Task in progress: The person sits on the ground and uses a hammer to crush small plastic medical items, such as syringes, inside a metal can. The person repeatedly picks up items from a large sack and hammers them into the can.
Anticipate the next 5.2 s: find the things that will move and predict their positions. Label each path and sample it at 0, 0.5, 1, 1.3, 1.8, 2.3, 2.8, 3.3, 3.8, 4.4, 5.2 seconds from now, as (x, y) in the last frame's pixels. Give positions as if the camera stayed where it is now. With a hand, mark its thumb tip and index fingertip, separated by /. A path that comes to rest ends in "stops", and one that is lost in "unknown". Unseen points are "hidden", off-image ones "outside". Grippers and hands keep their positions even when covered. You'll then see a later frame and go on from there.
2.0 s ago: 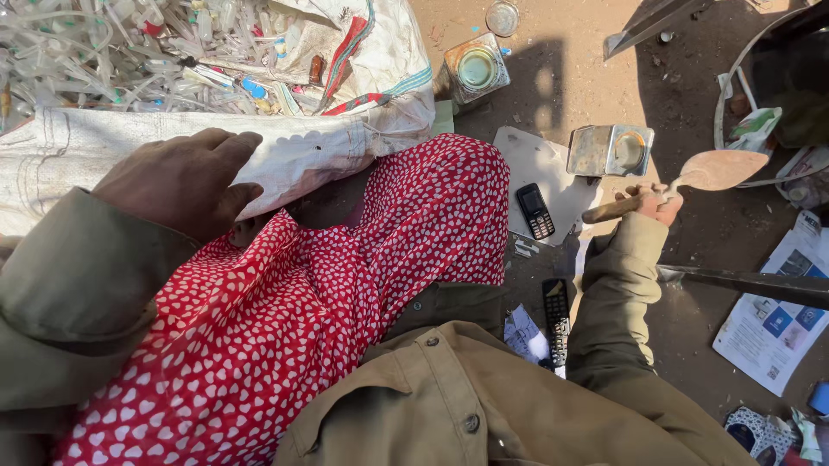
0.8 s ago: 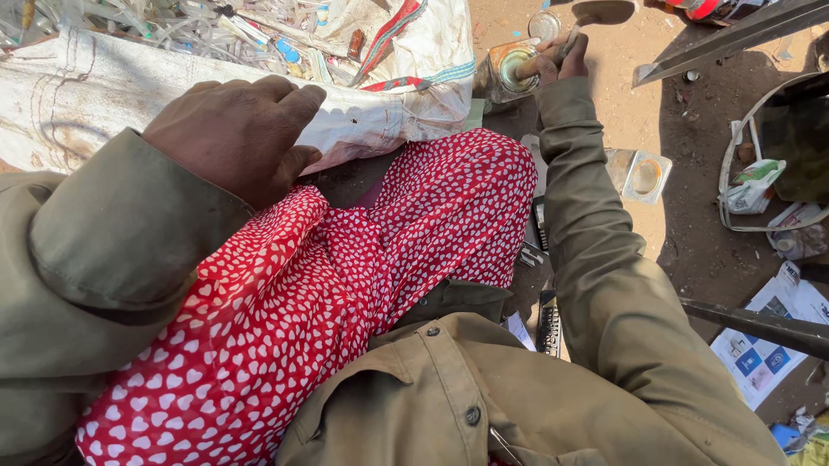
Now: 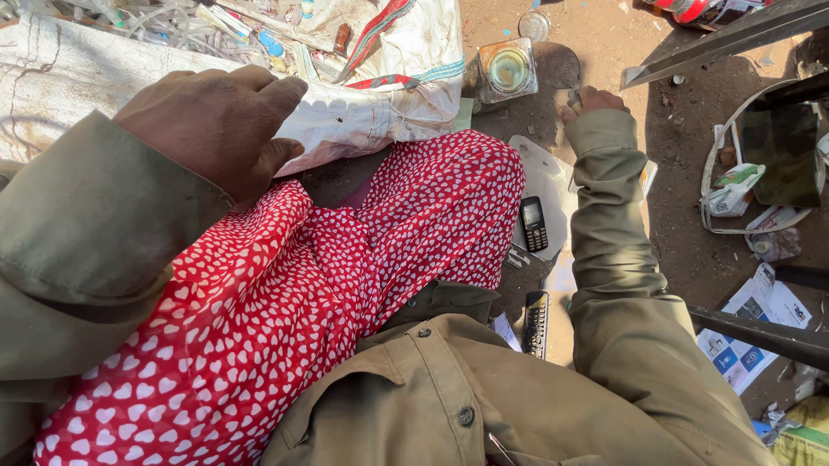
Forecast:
trowel with wooden handle: (563, 78) (547, 64) (593, 25) (545, 49) (590, 28) (553, 19) (545, 19) (521, 14) (559, 54) (562, 10) (481, 57)
left hand: (295, 151)/(292, 94) (298, 150)/(292, 99) (295, 144)/(286, 96) (292, 144)/(284, 90) (290, 148)/(275, 100) (291, 144)/(275, 97) (290, 140)/(275, 98) (292, 140)/(273, 103) (279, 145)/(266, 93) (291, 142)/(280, 95) (286, 128)/(277, 85)
right hand: (561, 115)/(581, 105) (551, 90)/(573, 74) (569, 53)/(573, 40) (531, 70)/(541, 58) (558, 47)/(572, 36) (531, 43)/(540, 32) (524, 37)/(535, 13) (511, 41)/(513, 25) (540, 72)/(547, 60) (537, 26)/(543, 11) (456, 73)/(466, 56)

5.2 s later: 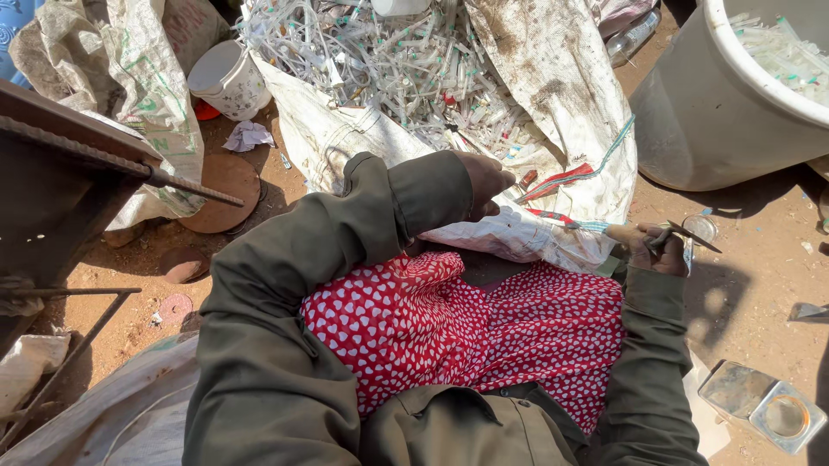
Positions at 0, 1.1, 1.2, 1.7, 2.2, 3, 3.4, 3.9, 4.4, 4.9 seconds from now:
trowel with wooden handle: (662, 237) (641, 237) (645, 245) (789, 245) (756, 241) (782, 256) (737, 255) (760, 262) (759, 262) (783, 278)
left hand: (493, 212)/(502, 186) (487, 210)/(500, 178) (490, 211)/(501, 181) (488, 208)/(507, 172) (476, 209)/(489, 177) (474, 207)/(486, 177) (478, 211)/(491, 180) (486, 207)/(499, 178) (489, 207)/(500, 178) (484, 205)/(492, 177)
right hand: (633, 238)/(648, 231) (617, 243)/(633, 235) (618, 246)/(634, 238) (756, 247)/(772, 242) (724, 246)/(742, 243) (740, 255)/(759, 251) (711, 256)/(730, 251) (727, 258)/(743, 256) (713, 257)/(730, 262) (735, 270)/(756, 268)

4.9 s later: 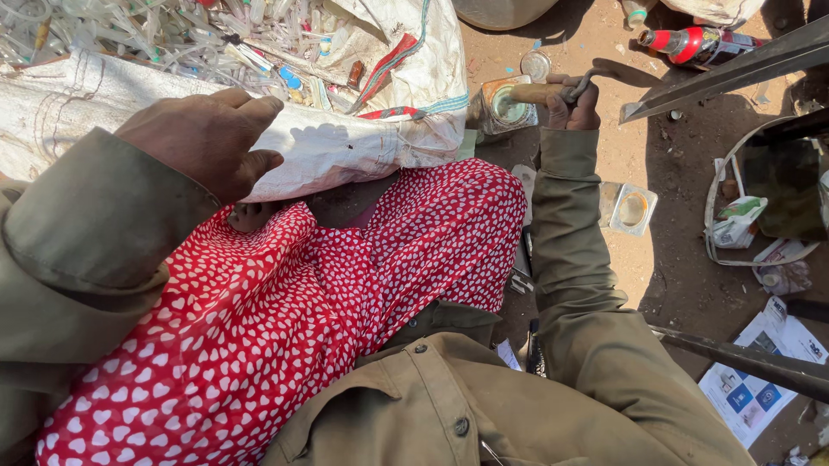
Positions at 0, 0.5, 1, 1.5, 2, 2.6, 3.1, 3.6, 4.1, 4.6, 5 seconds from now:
trowel with wooden handle: (584, 83) (614, 61) (560, 99) (573, 106) (507, 135) (727, 69) (624, 104) (555, 64) (565, 64) (564, 53) (546, 84)
left hand: (273, 163)/(264, 121) (272, 164)/(264, 120) (275, 167)/(258, 134) (276, 166)/(267, 126) (283, 171)/(273, 139) (359, 104)/(371, 85) (479, 146)/(496, 129) (480, 141)/(491, 123) (480, 144)/(492, 127) (478, 142)/(491, 123) (485, 142)/(494, 127)
right hand: (548, 94)/(562, 84) (579, 73)/(593, 62) (534, 105)/(547, 94) (537, 113)/(555, 102) (480, 148)/(492, 135) (697, 96)/(742, 92) (592, 102)/(615, 93) (527, 66)/(545, 57) (535, 53)/(553, 41) (534, 70)/(555, 57) (522, 79)/(549, 61)

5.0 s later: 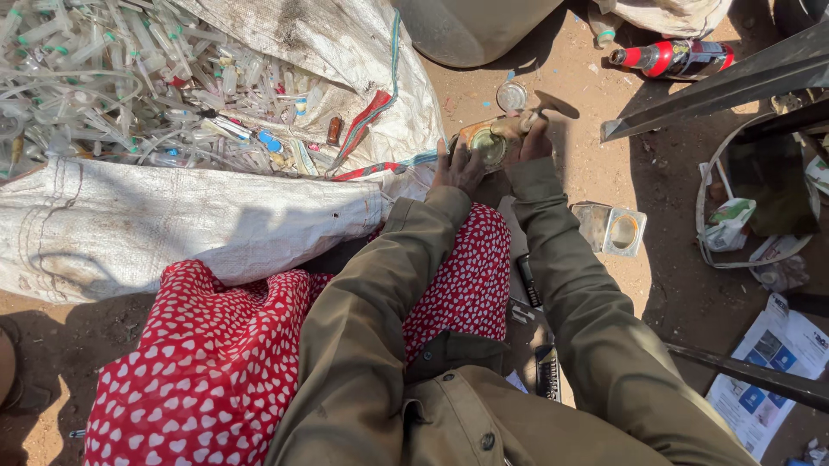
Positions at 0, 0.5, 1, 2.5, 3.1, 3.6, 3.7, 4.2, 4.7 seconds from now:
trowel with wooden handle: (532, 115) (567, 86) (589, 117) (577, 204) (489, 139) (509, 132) (550, 107) (556, 103) (527, 126)
square metal can with round greenish top: (486, 146) (483, 134) (488, 140) (481, 126) (471, 130) stops
left hand: (476, 170)/(484, 153) (467, 170)/(479, 150) (476, 168)/(485, 148) (485, 177)/(484, 141) (486, 168)/(464, 131) (483, 175)/(463, 137) (482, 172)/(461, 137) (483, 170)/(463, 129) (461, 159)/(462, 133)
right hand: (507, 112)/(533, 92) (523, 114)/(551, 98) (537, 131)/(565, 115) (539, 204)/(561, 194) (491, 183)/(501, 151) (499, 157)/(504, 155) (518, 155)/(519, 154) (533, 159)/(546, 133) (515, 173)/(532, 152)

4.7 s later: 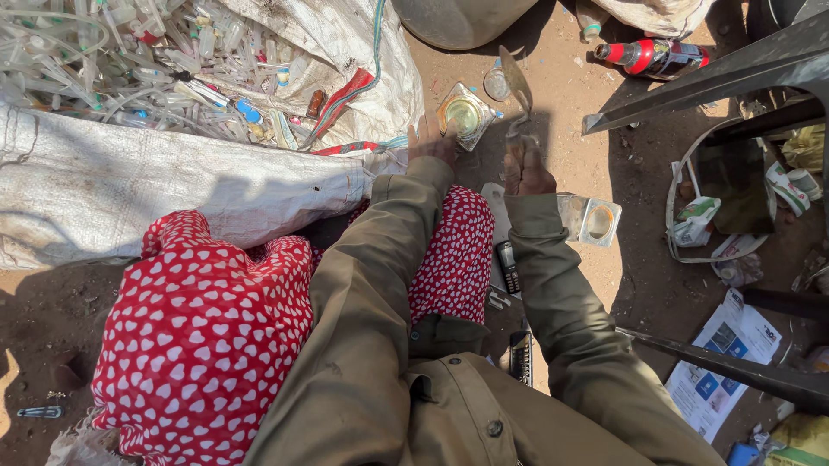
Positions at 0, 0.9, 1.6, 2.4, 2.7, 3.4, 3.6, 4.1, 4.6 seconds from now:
trowel with wooden handle: (519, 110) (528, 125) (560, 170) (570, 184) (585, 140) (646, 68) (695, 56) (524, 98) (530, 103)
square metal can with round greenish top: (462, 116) (465, 109) (485, 108) (485, 119) (482, 115) (490, 124) stops
left hand: (450, 142)/(452, 115) (454, 138)/(457, 122) (488, 120)/(483, 123) (485, 160)/(475, 114) (481, 167)/(466, 114) (480, 161)/(466, 99) (480, 164)/(465, 106) (476, 162)/(463, 98) (480, 163)/(467, 99)
right hand: (505, 156)/(522, 137) (514, 169)/(507, 178) (522, 199)/(512, 208) (598, 160)/(589, 150) (616, 124)/(636, 90) (697, 64)/(721, 28) (736, 68)/(765, 26) (557, 80)/(566, 82) (559, 89)/(572, 94)

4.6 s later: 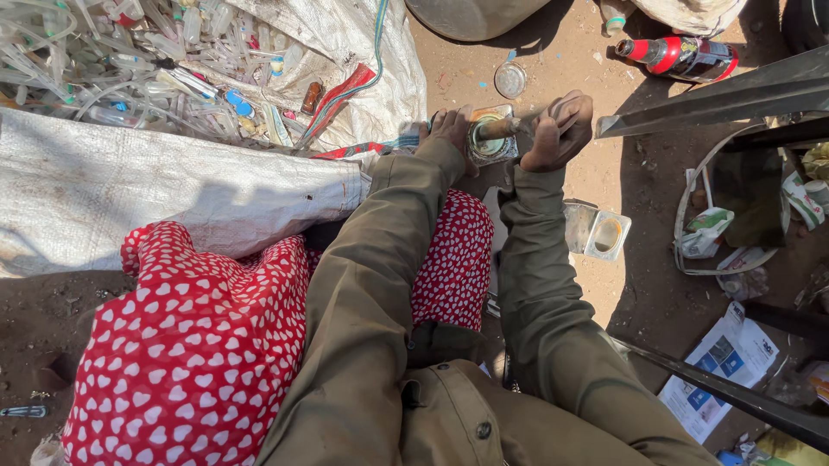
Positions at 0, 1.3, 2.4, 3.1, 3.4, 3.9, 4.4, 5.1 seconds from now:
trowel with wooden handle: (528, 126) (598, 125) (593, 125) (599, 94) (519, 120) (521, 113) (528, 124) (501, 134)
left hand: (476, 175)/(465, 108) (474, 177)/(465, 107) (473, 170)/(478, 133) (470, 164)/(474, 140) (472, 162)/(460, 109) (468, 162)/(461, 124) (462, 157)/(458, 129) (430, 169)/(424, 137)
right hand: (559, 114)/(573, 119) (622, 134)/(628, 129) (621, 118)/(648, 105) (619, 70)/(626, 103) (546, 91)/(545, 111) (540, 99)/(552, 107) (571, 95)/(564, 109) (510, 128)/(523, 126)

